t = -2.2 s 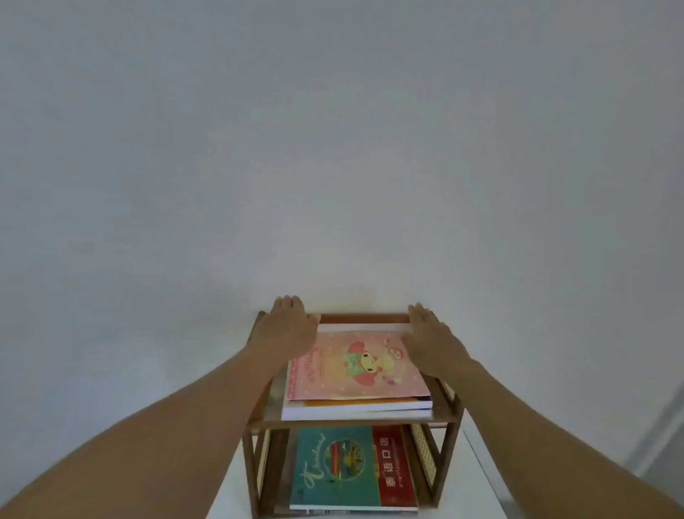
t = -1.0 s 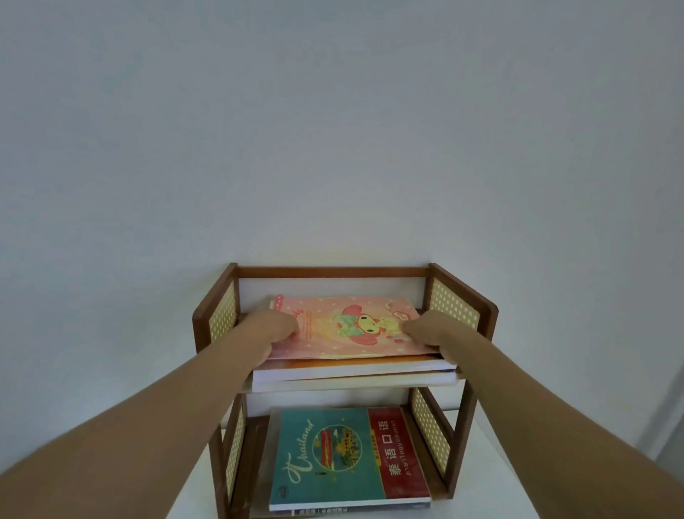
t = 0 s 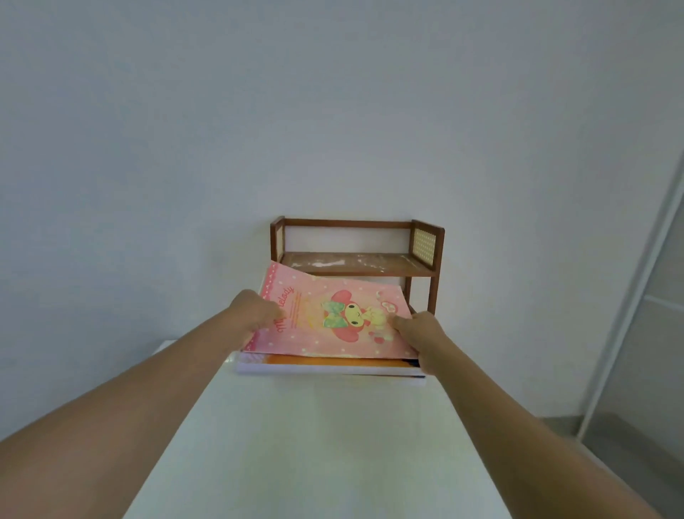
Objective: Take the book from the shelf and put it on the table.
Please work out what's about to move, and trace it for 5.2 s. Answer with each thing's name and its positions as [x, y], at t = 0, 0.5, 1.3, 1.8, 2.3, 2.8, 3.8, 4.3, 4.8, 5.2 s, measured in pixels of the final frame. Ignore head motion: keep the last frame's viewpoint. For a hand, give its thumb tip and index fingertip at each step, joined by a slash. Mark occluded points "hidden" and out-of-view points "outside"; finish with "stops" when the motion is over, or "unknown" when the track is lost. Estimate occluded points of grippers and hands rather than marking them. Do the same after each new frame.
stack of books with pink cartoon cover: [331, 321] [285, 414] [274, 459] [281, 477] stops
teal and red Thailand book: [355, 345] [355, 345] [355, 345] [355, 345] [353, 346] [351, 350] [305, 375] [272, 435] [276, 433] [282, 416]
purple Thai language book: [355, 369] [355, 369] [355, 369] [355, 369] [354, 371] [350, 375] [298, 427] [263, 497] [266, 497] [254, 490]
left hand: [285, 313]/[277, 312] [228, 412]/[222, 415] [228, 422]/[234, 398] [334, 346]/[331, 335] [327, 345]/[320, 342] [324, 350]/[323, 347] [263, 375]/[252, 379] [219, 432]/[203, 443] [217, 428]/[206, 409] [71, 478]/[63, 453]
right hand: [387, 311]/[399, 323] [339, 413]/[356, 421] [333, 429]/[341, 402] [382, 359]/[390, 341] [384, 351]/[391, 351] [389, 353]/[393, 354] [370, 366]/[371, 365] [339, 427]/[347, 431] [336, 429]/[343, 411] [201, 449]/[221, 417]

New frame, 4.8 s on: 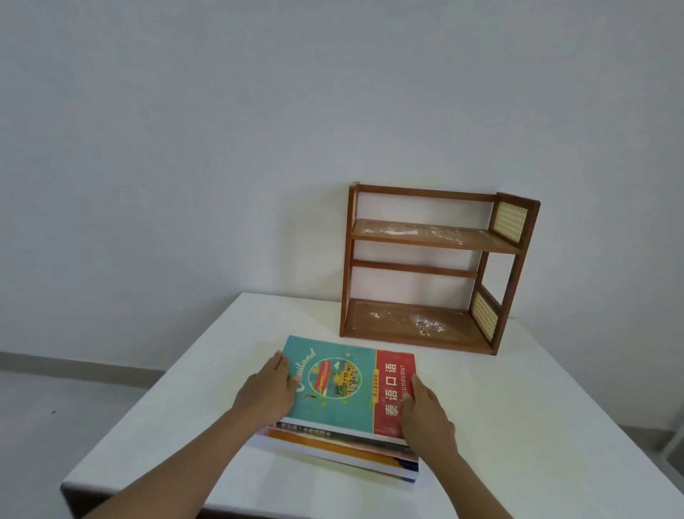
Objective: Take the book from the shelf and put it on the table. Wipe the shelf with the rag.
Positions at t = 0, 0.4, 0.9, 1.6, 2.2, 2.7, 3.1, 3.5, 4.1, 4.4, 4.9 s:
teal and red Thailand book: [344, 385] [349, 371] [349, 371] [349, 371] [349, 371] [349, 371] [349, 371] hidden hidden hidden hidden
purple Thai language book: [337, 438] [327, 429] [314, 419] [314, 419] hidden hidden hidden hidden hidden hidden hidden
dark rag: hidden outside outside outside [247, 366] [464, 248] [434, 236] [381, 234] [432, 237] [357, 236] [420, 227]
left hand: [297, 370]/[286, 353] [188, 386]/[179, 367] outside outside [212, 322]/[220, 329] [374, 200]/[366, 180] [373, 183]/[357, 175] [375, 184]/[361, 180] stops
right hand: [407, 389]/[412, 375] [288, 383]/[303, 360] outside outside [225, 355]/[205, 360] [470, 230]/[468, 224] [433, 235]/[436, 237] [392, 232]/[387, 234] [437, 237]/[436, 237] [373, 235]/[366, 233] [422, 225]/[418, 222]

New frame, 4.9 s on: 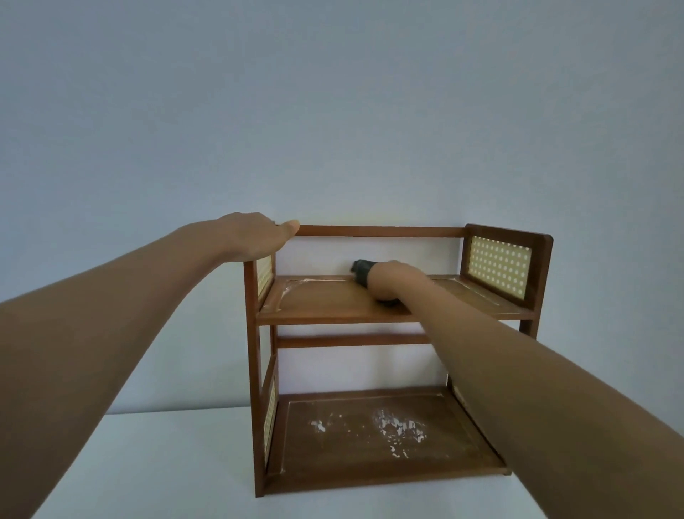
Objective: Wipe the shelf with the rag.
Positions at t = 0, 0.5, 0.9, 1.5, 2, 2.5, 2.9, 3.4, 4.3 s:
dark rag: [370, 276] [360, 279] [291, 280] [394, 291] [432, 276] [292, 276] [291, 297] [464, 295] [284, 295]
left hand: [296, 220]/[274, 220] [303, 223]/[274, 223] [310, 224]/[279, 225] [293, 231]/[274, 226] [266, 235]/[266, 233] [274, 233]/[269, 228] [281, 232]/[273, 232] [268, 234]/[269, 231] [265, 236]/[268, 240]
right hand: [376, 282]/[369, 276] [364, 280]/[370, 286] [295, 283]/[291, 283] [411, 314]/[406, 302] [444, 285]/[440, 286] [293, 288]/[284, 287] [313, 301]/[290, 295] [465, 293]/[468, 294] [302, 296]/[287, 292]

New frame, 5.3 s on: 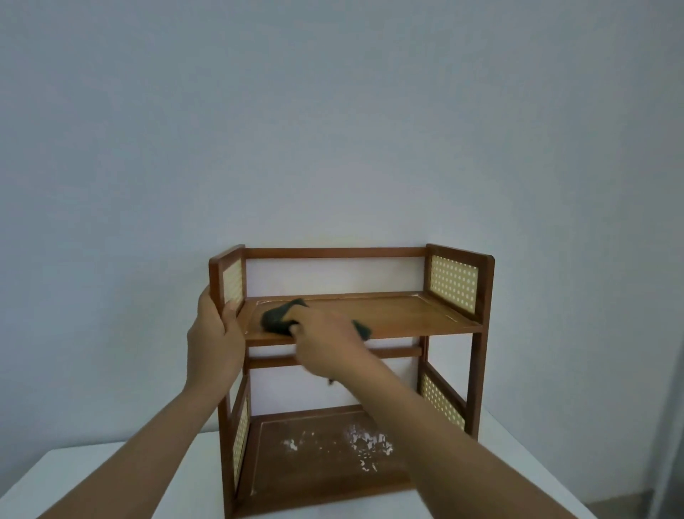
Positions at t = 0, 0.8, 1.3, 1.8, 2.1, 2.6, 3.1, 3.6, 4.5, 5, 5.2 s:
dark rag: [289, 319] [306, 313] [254, 246] [364, 246] [395, 249] [383, 431] [271, 461] [326, 461] [391, 417] [264, 469] [310, 480]
left hand: [233, 299]/[225, 285] [232, 306]/[226, 294] [236, 308]/[230, 296] [235, 310]/[229, 301] [235, 311]/[229, 295] [247, 385]/[218, 350] [240, 386]/[231, 360] stops
right hand: [296, 336]/[287, 322] [320, 314]/[310, 311] [273, 267]/[252, 233] [387, 266]/[369, 234] [403, 259]/[400, 241] [385, 423]/[371, 397] [277, 471]/[261, 443] [336, 465]/[320, 443] [398, 424]/[394, 406] [273, 482]/[247, 457] [327, 490]/[301, 468]

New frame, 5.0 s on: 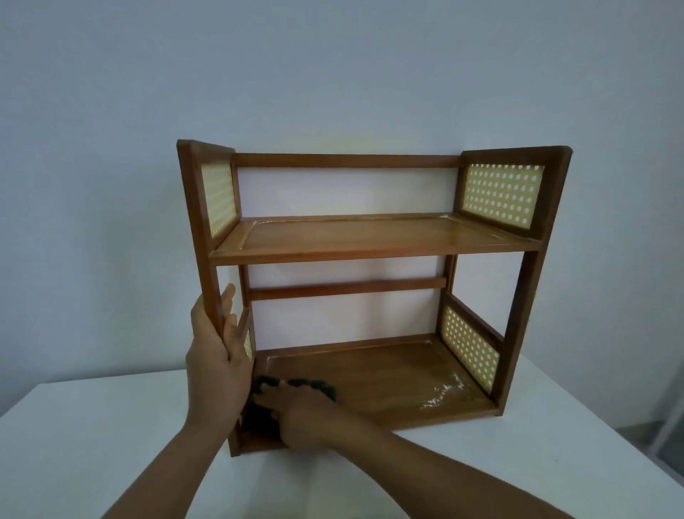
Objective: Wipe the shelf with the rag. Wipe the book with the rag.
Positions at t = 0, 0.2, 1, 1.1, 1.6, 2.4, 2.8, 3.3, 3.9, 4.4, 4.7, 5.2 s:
dark rag: [273, 402] [325, 414] [410, 350] [363, 357] [282, 417] [420, 351] [290, 381] [424, 394] [462, 404] outside hidden outside
right hand: [283, 415]/[253, 390] [343, 424]/[313, 401] [396, 351]/[403, 343] [351, 357]/[353, 348] [290, 428]/[264, 404] [421, 353]/[422, 349] [264, 383]/[260, 364] [435, 402]/[415, 371] [466, 385]/[450, 374] [440, 476]/[392, 457] outside outside

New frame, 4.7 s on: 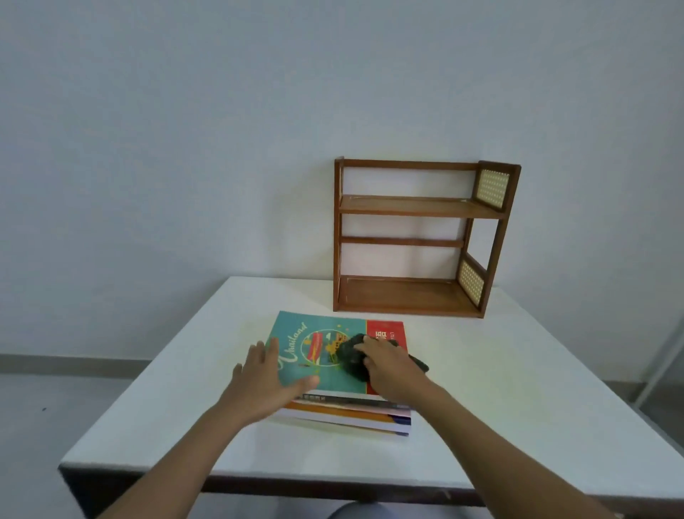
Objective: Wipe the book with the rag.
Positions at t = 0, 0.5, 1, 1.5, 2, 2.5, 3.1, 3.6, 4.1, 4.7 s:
teal and red Thailand book: [333, 351] [333, 351] [333, 351] [333, 351] [333, 351] [333, 351] [333, 351] [341, 347] [360, 249] [334, 343]
dark rag: [360, 356] [333, 323] [282, 340] [283, 353] [308, 323] [374, 325] [353, 318] [445, 388] [445, 359] [445, 359]
left hand: [319, 374]/[273, 332] [316, 378]/[267, 328] [318, 389]/[264, 322] [312, 389]/[263, 319] [320, 387]/[264, 325] [318, 389]/[267, 328] [318, 385]/[272, 325] [315, 375]/[329, 349] [301, 225]/[302, 245] [295, 336]/[274, 317]
right hand: [367, 354]/[355, 343] [356, 339]/[344, 317] [310, 354]/[287, 333] [300, 384]/[281, 354] [313, 347]/[304, 321] [388, 333]/[379, 317] [369, 340]/[354, 320] [462, 397]/[450, 383] [395, 288]/[401, 281] [367, 317]/[383, 294]

